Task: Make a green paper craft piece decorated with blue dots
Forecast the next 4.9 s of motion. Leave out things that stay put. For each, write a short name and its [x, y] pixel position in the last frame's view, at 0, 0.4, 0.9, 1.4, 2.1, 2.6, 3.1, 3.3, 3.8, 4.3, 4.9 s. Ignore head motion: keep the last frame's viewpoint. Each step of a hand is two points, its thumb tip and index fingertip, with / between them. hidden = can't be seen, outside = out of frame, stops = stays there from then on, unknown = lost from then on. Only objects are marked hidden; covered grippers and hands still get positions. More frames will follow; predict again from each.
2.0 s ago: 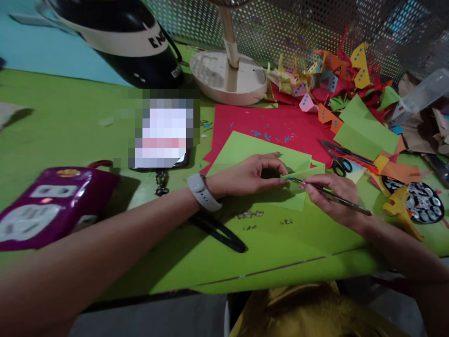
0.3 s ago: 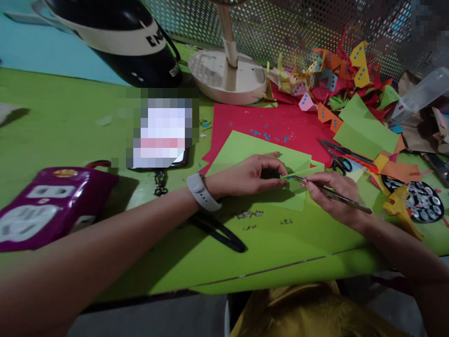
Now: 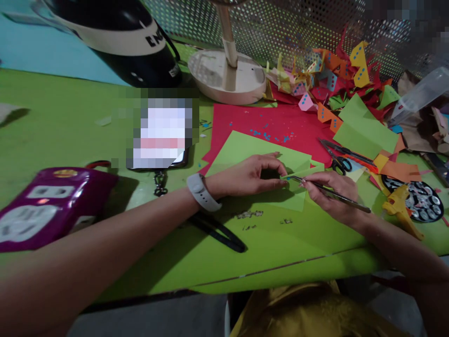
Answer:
metal tweezers: [331, 194] [331, 194] [330, 194] [330, 194] [335, 191] [334, 191] [334, 192] [334, 192] [337, 189] [326, 202] [314, 213]
folded green paper piece: [304, 172] [305, 172] [305, 172] [305, 172] [305, 168] [304, 169] [305, 169] [305, 170] [303, 169] [296, 166] [297, 161]
left hand: [289, 185]/[285, 185] [289, 185]/[285, 186] [289, 185]/[285, 186] [289, 186]/[286, 186] [290, 180]/[283, 180] [287, 181]/[283, 181] [287, 181]/[284, 182] [288, 182]/[285, 183] [286, 177]/[281, 177] [280, 166]/[278, 167] [279, 164]/[278, 164]
right hand: [303, 184]/[298, 183] [302, 186]/[297, 185] [302, 187]/[296, 185] [302, 187]/[297, 187] [308, 181]/[304, 180] [307, 181]/[302, 179] [308, 182]/[304, 181] [307, 182]/[303, 181] [312, 182]/[308, 175] [312, 196]/[300, 194] [400, 211]/[386, 193]

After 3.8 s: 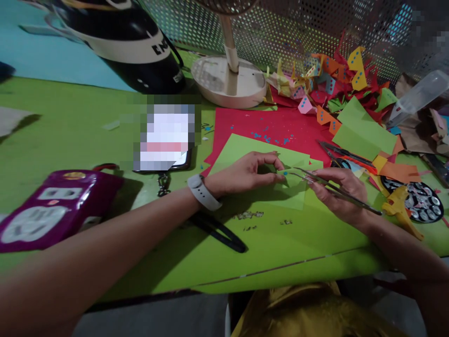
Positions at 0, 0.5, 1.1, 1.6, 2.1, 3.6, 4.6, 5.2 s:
metal tweezers: [335, 189] [324, 203] [314, 213] stops
yellow hot glue gun: [398, 205] [398, 205] [398, 205] [400, 203] hidden [311, 181] [354, 170] [402, 200]
folded green paper piece: [302, 170] [295, 167] [296, 162] stops
left hand: [285, 179]/[281, 178] [280, 168]/[278, 169] [278, 166]/[278, 166] stops
right hand: [310, 183]/[306, 176] [311, 197]/[299, 196] [399, 212]/[385, 193] [403, 214]/[406, 205] unknown

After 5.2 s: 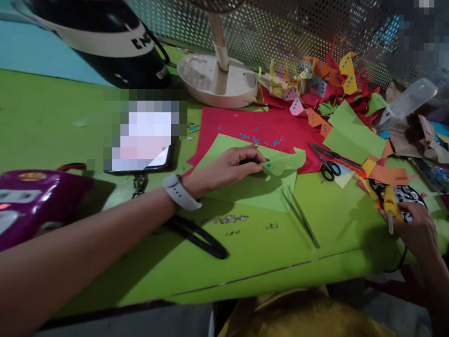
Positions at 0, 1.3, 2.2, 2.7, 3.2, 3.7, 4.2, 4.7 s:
metal tweezers: [301, 217] [318, 182] [288, 115] [282, 120] [283, 120] [286, 120] [294, 113] [314, 152]
yellow hot glue gun: [391, 203] [380, 201] stops
small blue dot: hidden hidden hidden hidden hidden hidden [259, 128] [273, 165]
right hand: [385, 210]/[393, 207] [312, 187]/[313, 185] [265, 117]/[271, 121] [262, 120]/[270, 127] [264, 121]/[270, 126] [265, 120]/[271, 126] [269, 106]/[276, 115] [293, 152]/[300, 153]

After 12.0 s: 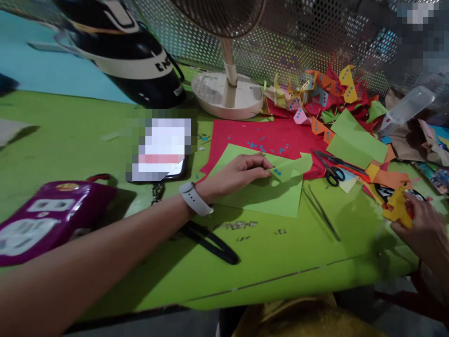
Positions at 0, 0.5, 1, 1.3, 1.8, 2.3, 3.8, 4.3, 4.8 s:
yellow hot glue gun: [398, 207] [374, 201] [340, 194] [314, 188] [315, 189] [314, 188] [313, 190] [367, 200] [401, 207]

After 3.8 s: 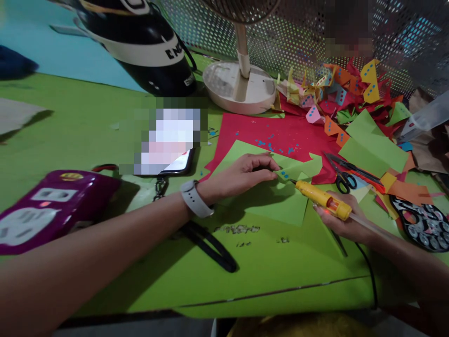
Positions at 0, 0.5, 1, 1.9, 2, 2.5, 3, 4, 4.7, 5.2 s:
metal tweezers: [338, 240] [338, 240] [338, 240] [338, 240] [322, 217] [374, 157] [290, 120] [281, 112] stops
yellow hot glue gun: [323, 200] [381, 215] [418, 224] [421, 235] [421, 235] hidden hidden hidden hidden hidden

